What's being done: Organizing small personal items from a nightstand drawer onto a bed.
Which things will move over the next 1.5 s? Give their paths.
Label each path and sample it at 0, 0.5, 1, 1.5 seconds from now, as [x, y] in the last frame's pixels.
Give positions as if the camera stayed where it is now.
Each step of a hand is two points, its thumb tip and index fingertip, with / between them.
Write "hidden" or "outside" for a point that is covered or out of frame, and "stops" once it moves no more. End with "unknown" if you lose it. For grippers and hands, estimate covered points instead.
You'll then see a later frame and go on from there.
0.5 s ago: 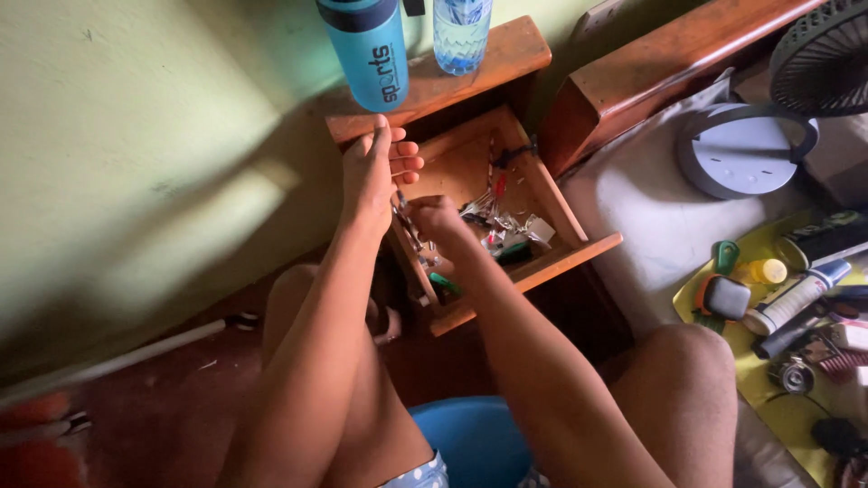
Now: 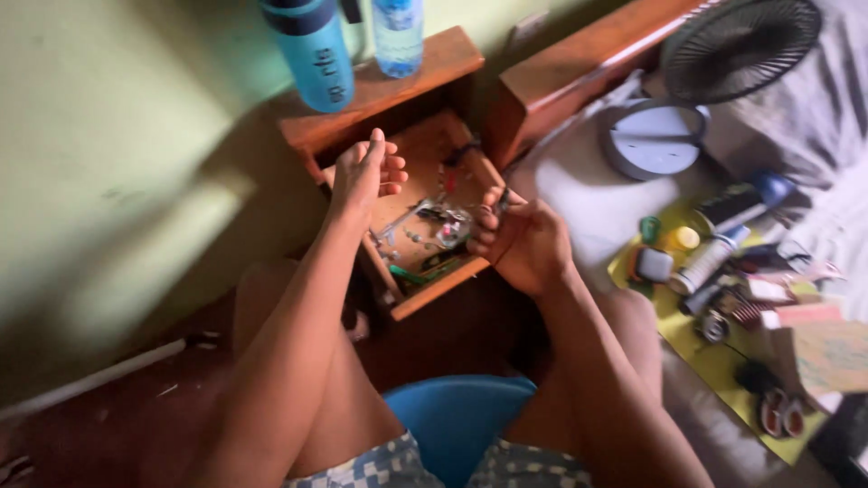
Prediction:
small silver metal nail clipper: [500, 203] [527, 227] [510, 204] [516, 193]
left hand: [378, 129]/[391, 149] [424, 144]/[426, 161] [505, 177]/[510, 178] [506, 174]/[509, 172]
right hand: [513, 204]/[488, 197] [547, 207]/[519, 213] [507, 221]/[521, 195] [519, 210]/[525, 187]

